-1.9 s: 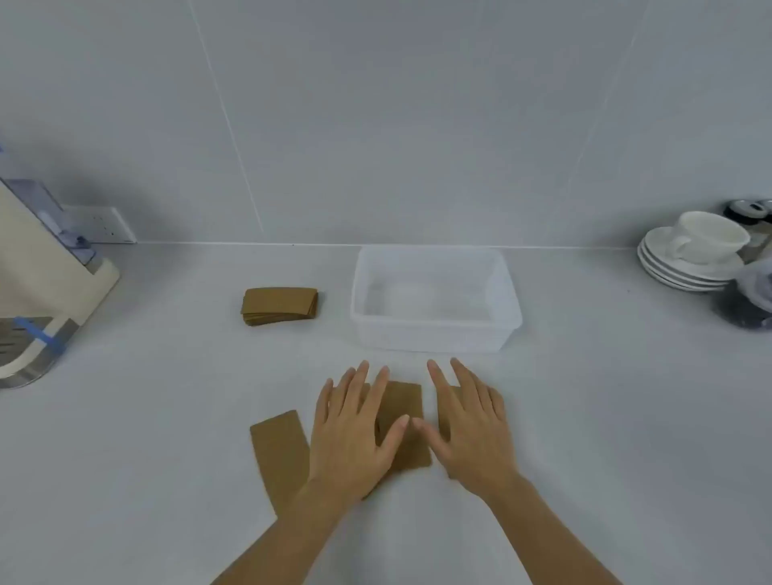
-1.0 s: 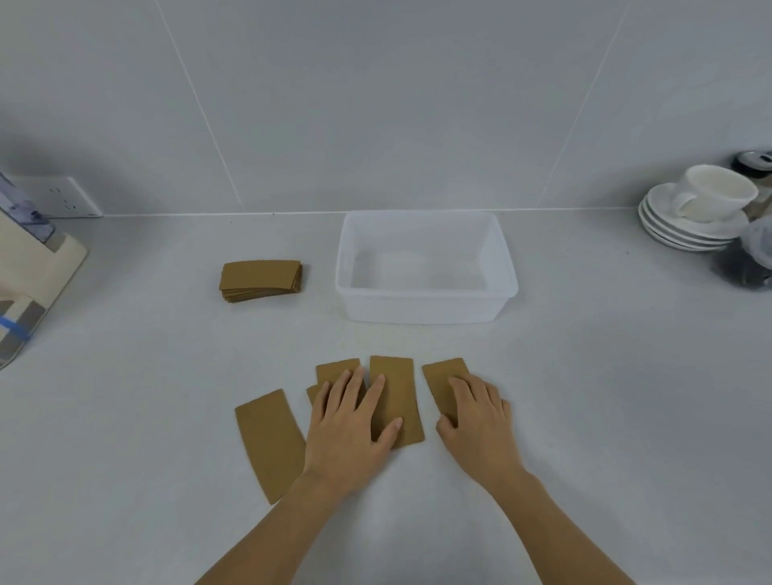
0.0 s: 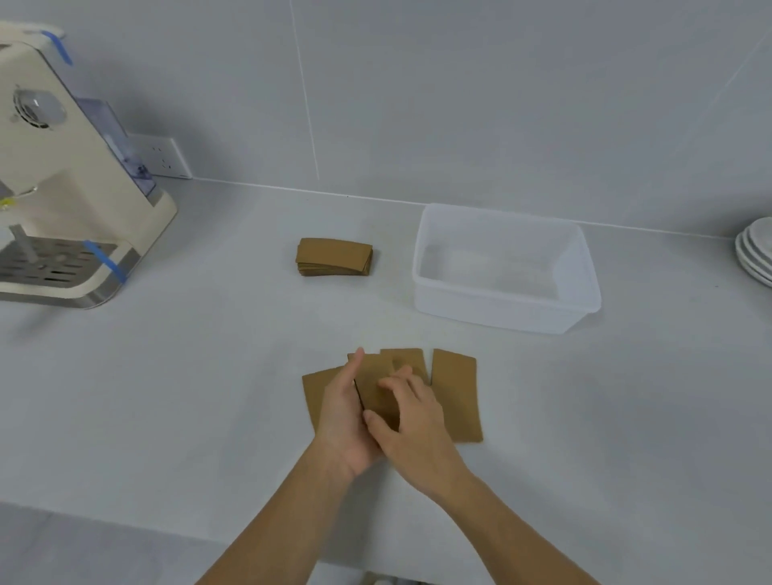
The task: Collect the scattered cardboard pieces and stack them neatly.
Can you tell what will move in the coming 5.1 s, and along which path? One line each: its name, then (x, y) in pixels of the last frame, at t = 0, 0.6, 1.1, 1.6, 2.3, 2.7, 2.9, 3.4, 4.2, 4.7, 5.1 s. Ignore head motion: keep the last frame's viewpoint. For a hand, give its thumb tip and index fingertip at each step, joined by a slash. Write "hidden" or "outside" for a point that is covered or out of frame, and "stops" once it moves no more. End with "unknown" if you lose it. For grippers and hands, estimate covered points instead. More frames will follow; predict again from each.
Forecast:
brown cardboard sleeve: (375, 386) (330, 391) (330, 396) hidden hidden hidden hidden hidden hidden hidden hidden
brown cardboard sleeve: (378, 377) (378, 377) (396, 375) (330, 367) (276, 384) (251, 391) (253, 398) (289, 399) hidden hidden hidden
brown cardboard sleeve: (317, 393) (317, 393) (317, 393) (317, 393) (317, 393) (322, 401) (328, 395) (296, 348) (343, 404) (392, 401) (378, 397)
left hand: (366, 347)/(397, 366) (311, 341)/(338, 342) (316, 343)/(348, 348) (306, 342)/(346, 344) (253, 338)/(279, 344) (218, 349)/(247, 352) (216, 356)/(248, 359) (250, 347)/(301, 348) (334, 353)/(357, 365) (385, 345)/(403, 361) (348, 337)/(387, 357)
right hand: (365, 404)/(373, 373) (380, 414)/(416, 376) (381, 389)/(413, 346) (312, 386)/(342, 339) (315, 384)/(341, 354) (313, 419)/(343, 376) (330, 415)/(343, 387) (292, 372)/(303, 336) (332, 414)/(334, 386) (439, 384)/(478, 371) (434, 411)/(474, 390)

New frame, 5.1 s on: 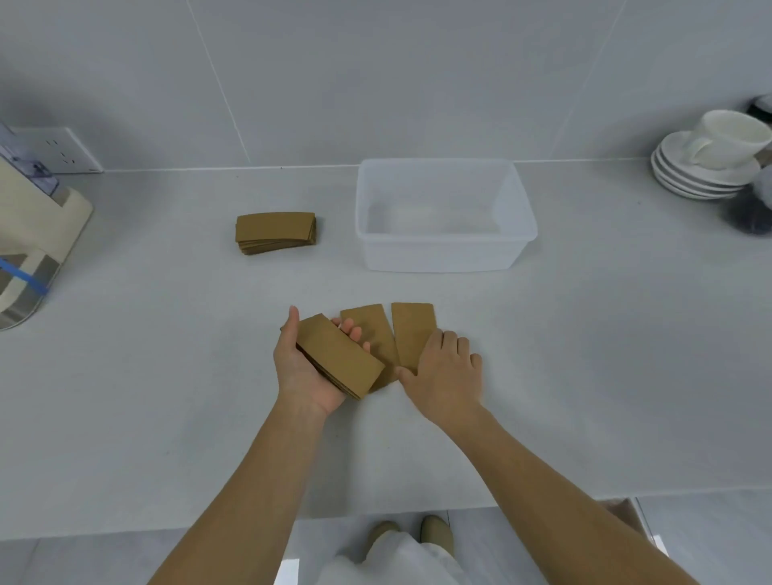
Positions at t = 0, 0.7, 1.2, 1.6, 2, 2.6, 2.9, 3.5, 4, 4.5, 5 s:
brown cardboard sleeve: (341, 356) (308, 349) hidden hidden hidden hidden hidden hidden hidden hidden hidden
brown cardboard sleeve: (413, 333) (351, 296) (301, 347) (298, 353) (285, 355) (306, 352) hidden hidden hidden hidden hidden
brown cardboard sleeve: (373, 334) (373, 334) (373, 334) (373, 334) (362, 336) (355, 312) (328, 319) (359, 347) (403, 378) (423, 378) (440, 301)
left hand: (301, 303)/(345, 317) (284, 291)/(338, 304) (298, 310)/(324, 312) (297, 314)/(306, 314) (280, 317)/(293, 318) (289, 306)/(315, 313) (307, 300)/(346, 299) (373, 323)/(386, 315) (420, 379)/(434, 340) (451, 374)/(449, 334) (420, 318)/(396, 285)
right hand: (399, 359)/(435, 334) (355, 334)/(369, 292) (312, 376)/(313, 328) (328, 334)/(346, 308) (350, 351)/(392, 312) (350, 328)/(370, 305) (328, 341)/(341, 308) (358, 360)/(362, 330) (406, 316)/(389, 297) (430, 332)/(426, 329) (476, 279)/(477, 271)

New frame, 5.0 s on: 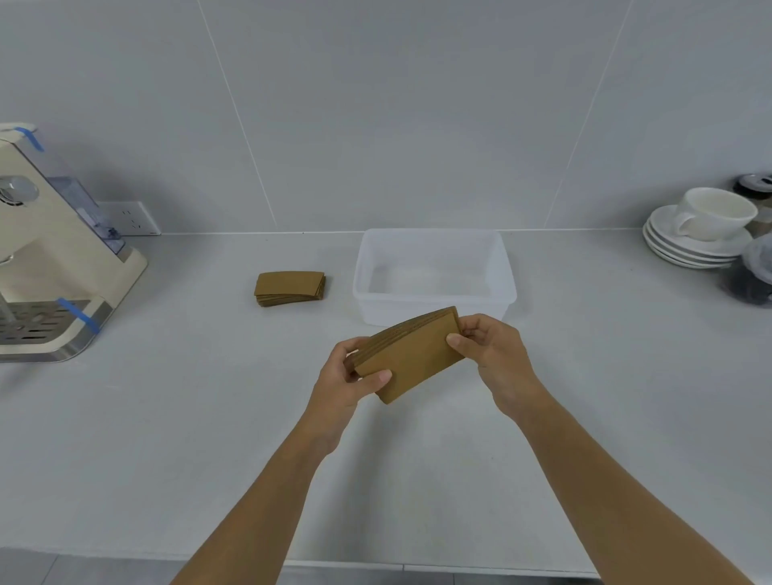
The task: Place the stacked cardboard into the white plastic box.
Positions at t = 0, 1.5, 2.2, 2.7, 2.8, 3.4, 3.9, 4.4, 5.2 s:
brown cardboard sleeve: (409, 355) (322, 303) (222, 201) (231, 229) (231, 232) hidden hidden hidden hidden
stack of brown cardboard sleeves: (289, 287) (289, 287) (289, 287) (289, 287) (289, 287) (284, 282) (271, 279) (273, 287) (275, 286)
left hand: (394, 370)/(376, 339) (297, 329)/(304, 318) (243, 247)/(249, 244) (254, 277)/(257, 278) (255, 278)/(257, 279) (276, 285)/(274, 286) (264, 295)/(254, 272) (248, 272)/(244, 266) (247, 279)/(261, 279)
right hand: (447, 337)/(445, 330) (374, 312)/(367, 303) (310, 241)/(310, 238) (315, 276)/(312, 277) (315, 276)/(316, 276) (290, 278)/(305, 283) (285, 294)/(296, 268) (288, 275)/(296, 268) (304, 268)/(291, 271)

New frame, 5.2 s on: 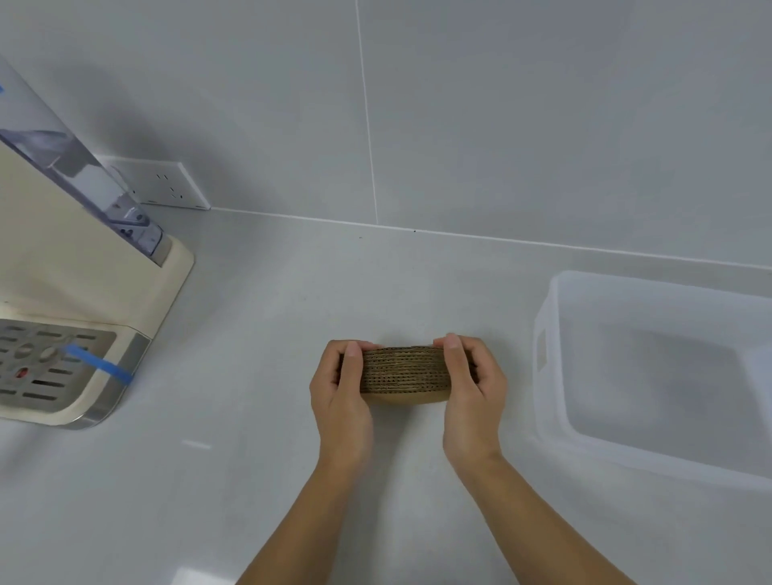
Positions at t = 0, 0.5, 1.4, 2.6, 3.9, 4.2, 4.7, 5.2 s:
stack of brown cardboard sleeves: (405, 374) (408, 386) (407, 388) (428, 327) (657, 351) (644, 342) stops
left hand: (352, 343)/(377, 351) (357, 354)/(378, 364) (373, 406)/(366, 368) (375, 338)/(361, 289) (613, 340)/(582, 326) (592, 328)/(578, 325) (588, 326)/(584, 329) (612, 311)/(574, 308)
right hand: (448, 335)/(432, 346) (447, 350)/(434, 372) (430, 380)/(436, 351) (485, 343)/(500, 286) (712, 364)/(697, 352) (692, 350)/(687, 353) (694, 335)/(683, 348) (691, 332)/(699, 327)

